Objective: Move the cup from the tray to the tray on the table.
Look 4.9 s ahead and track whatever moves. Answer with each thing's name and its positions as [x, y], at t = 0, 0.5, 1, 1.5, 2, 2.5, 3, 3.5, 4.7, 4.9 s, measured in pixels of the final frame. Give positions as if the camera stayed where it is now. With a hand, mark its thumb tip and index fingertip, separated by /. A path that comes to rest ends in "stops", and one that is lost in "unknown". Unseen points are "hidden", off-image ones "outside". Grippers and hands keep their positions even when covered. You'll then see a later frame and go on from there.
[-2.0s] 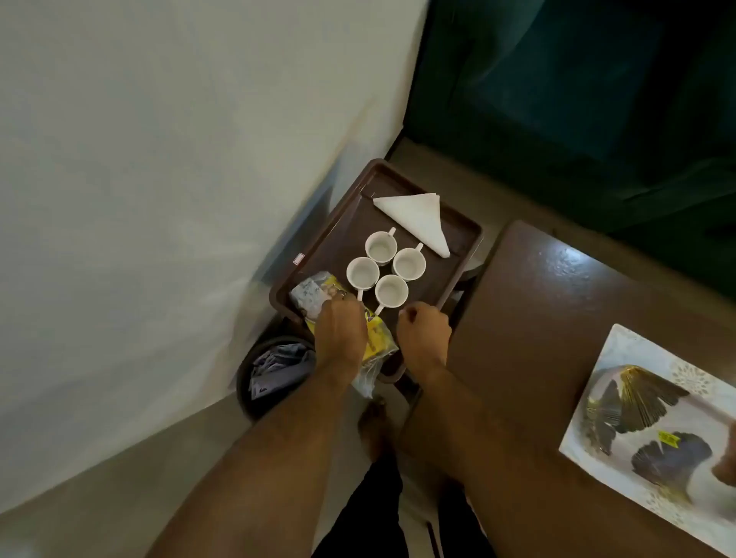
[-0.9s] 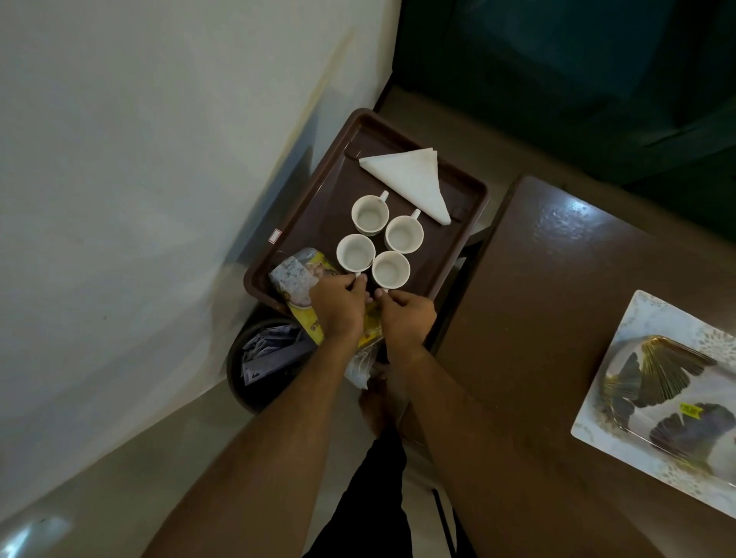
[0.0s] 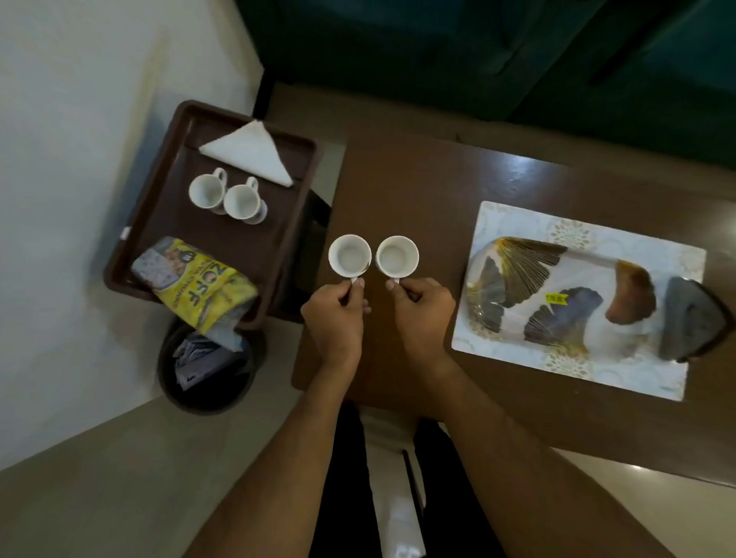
white cup: [350, 255] [489, 288] [538, 310] [542, 311] [544, 313] stops
white cup: [397, 257] [536, 294] [588, 319] [590, 323] stops
white cup: [207, 192] [207, 192] [207, 192] [207, 192] [207, 192] [207, 192] [207, 192] [207, 192] [215, 210] [208, 207]
left hand: [357, 279]/[361, 289] [493, 312]/[491, 320] [539, 331]/[538, 343] [548, 332]/[544, 343] [558, 334]/[545, 337] [560, 335]/[548, 339] [511, 309]/[487, 286] [328, 248]/[300, 217] [195, 212]/[194, 192] [205, 214]/[192, 212]
right hand: [392, 283]/[392, 287] [527, 316]/[523, 324] [580, 339]/[577, 346] [586, 342]/[585, 342] [586, 342]/[587, 341] [587, 341]/[589, 344] [544, 322]/[570, 308] [360, 259]/[384, 223] [267, 210]/[267, 210] [259, 216]/[262, 217]

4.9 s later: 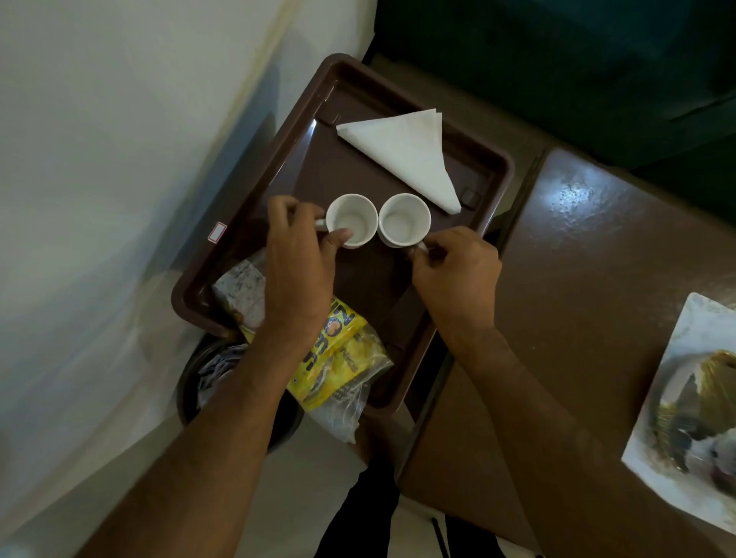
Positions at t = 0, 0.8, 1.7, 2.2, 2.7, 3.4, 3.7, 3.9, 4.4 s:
white cup: [351, 220] [436, 242] outside outside outside outside outside outside outside
white cup: [404, 220] [478, 234] outside outside outside outside outside outside outside
left hand: [348, 231]/[327, 221] [416, 269]/[411, 260] outside outside outside outside outside outside outside
right hand: [419, 249]/[423, 252] [492, 271]/[493, 272] outside outside outside outside outside outside outside

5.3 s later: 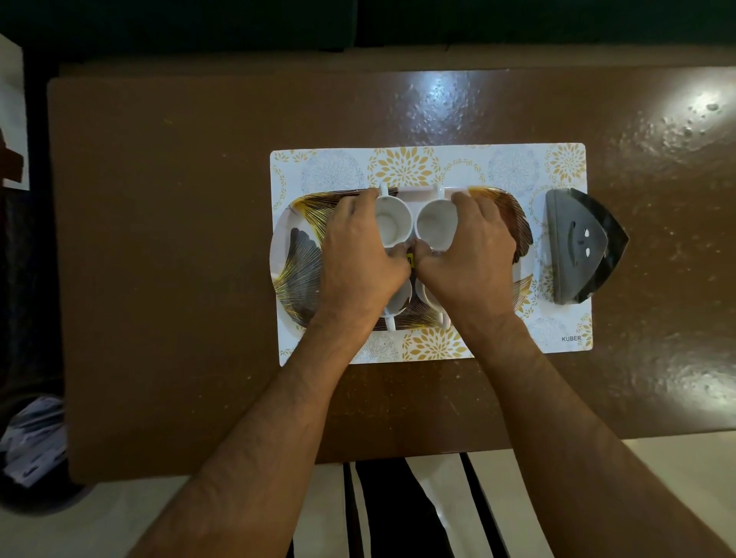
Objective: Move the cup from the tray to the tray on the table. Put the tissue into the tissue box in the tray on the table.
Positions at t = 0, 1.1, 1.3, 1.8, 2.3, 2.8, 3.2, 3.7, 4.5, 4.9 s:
folded white tissue: outside outside outside outside outside outside outside [64, 204] [413, 196] [603, 185]
left hand: [403, 240]/[372, 184] [4, 242]/outside outside outside outside outside outside outside [396, 237]/[387, 162] [547, 229]/[542, 176]
right hand: [421, 238]/[456, 198] [50, 250]/[72, 187] outside outside outside outside outside [47, 175]/[11, 158] [414, 208]/[426, 159] [610, 225]/[628, 165]

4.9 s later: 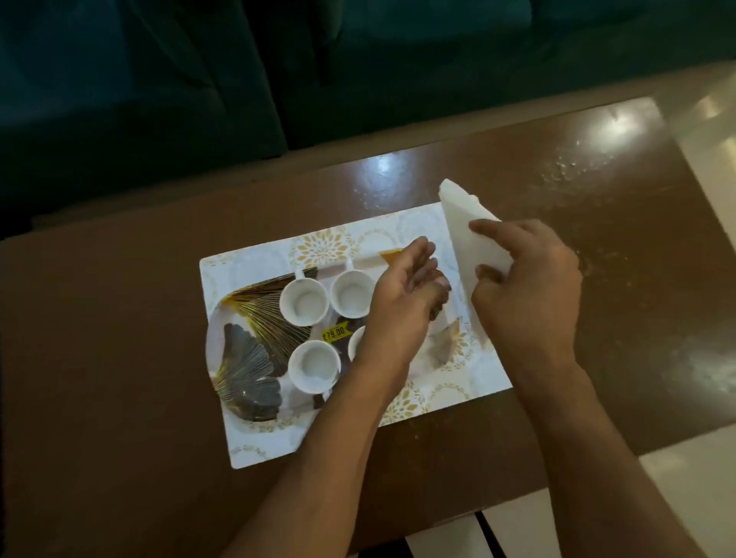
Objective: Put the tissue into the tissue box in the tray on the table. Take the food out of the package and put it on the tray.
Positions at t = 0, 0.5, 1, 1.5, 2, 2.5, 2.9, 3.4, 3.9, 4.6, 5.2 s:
folded white tissue: [470, 236] [507, 255] [495, 251] [496, 256] [496, 256] hidden hidden hidden hidden hidden hidden
left hand: [437, 283]/[423, 237] [486, 270]/[476, 233] [489, 274]/[479, 241] [446, 256]/[436, 217] [202, 308]/[172, 262] outside outside outside outside outside outside
right hand: [487, 268]/[480, 217] [522, 278]/[505, 234] [521, 284]/[510, 248] [465, 264]/[483, 230] [254, 306]/[267, 248] outside outside outside outside outside outside

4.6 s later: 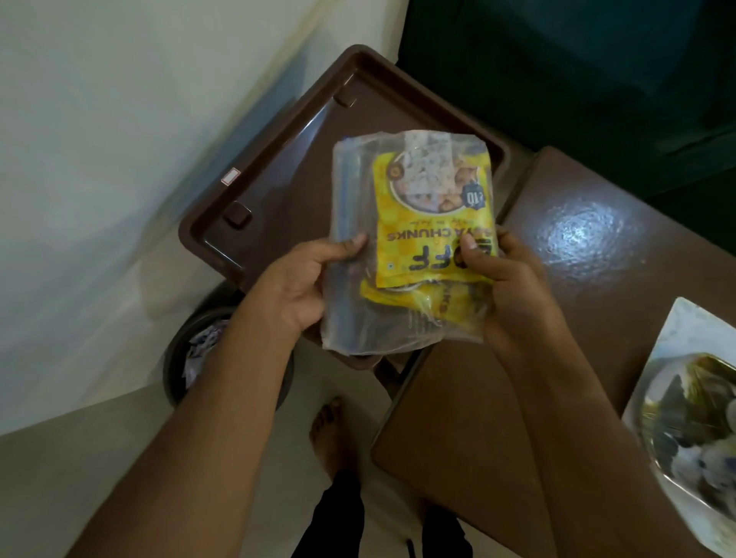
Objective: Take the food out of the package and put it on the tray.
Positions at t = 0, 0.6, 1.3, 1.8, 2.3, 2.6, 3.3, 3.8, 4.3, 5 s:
clear plastic zip bag: [408, 244] [412, 232] [422, 212] [411, 217] [394, 148] [405, 104] [397, 224] [389, 234] [428, 233] [361, 281]
yellow soya chunks packet: [432, 216] [469, 212] [386, 222] [392, 253] [385, 208] [374, 223] stops
yellow soya chunks packet: [425, 297] [460, 290] [387, 176] [369, 184] [350, 192] [340, 197] stops
left hand: [368, 244]/[375, 241] [319, 240]/[297, 224] [453, 331]/[413, 250] [329, 203]/[348, 210] [343, 163]/[333, 161] [295, 101]/[311, 154] [279, 172]/[287, 159] [343, 242]/[322, 252] [395, 228]/[420, 247] [341, 275]/[333, 255]
right hand: [456, 245]/[460, 234] [482, 239]/[503, 224] [463, 214]/[482, 220] [434, 234]/[499, 168] [469, 171]/[459, 168] [503, 149]/[508, 131] [472, 186]/[517, 145] [449, 255]/[453, 225] [440, 225]/[457, 193] [356, 286]/[363, 238]

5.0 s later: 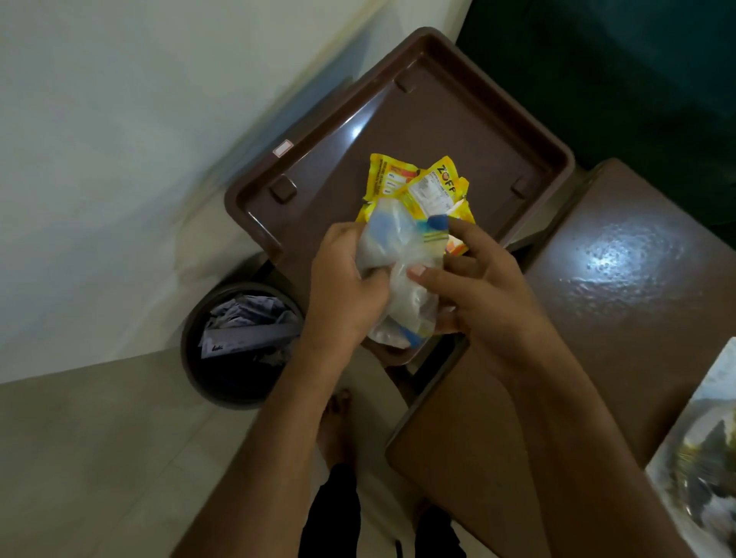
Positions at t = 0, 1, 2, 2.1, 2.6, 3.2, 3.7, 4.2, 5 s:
clear plastic zip bag: [403, 273] [248, 302] [282, 339] [293, 348] stops
yellow soya chunks packet: [432, 198] [432, 198] [432, 198] [432, 198] [432, 198] [436, 213] [384, 242] [403, 243] [416, 218]
left hand: [396, 261]/[389, 239] [201, 346]/[192, 348] [240, 368]/[220, 339] [241, 360]/[222, 331] [305, 272]/[284, 219] [392, 219]/[388, 197] [368, 212]/[368, 189] [382, 197]/[388, 193] [390, 187]/[390, 162]
right hand: [412, 274]/[423, 226] [198, 372]/[193, 307] [282, 366]/[270, 333] [270, 365]/[257, 328] [339, 265]/[346, 217] [443, 233]/[491, 178] [385, 261]/[396, 241] [439, 205]/[446, 206] [501, 170]/[509, 165]

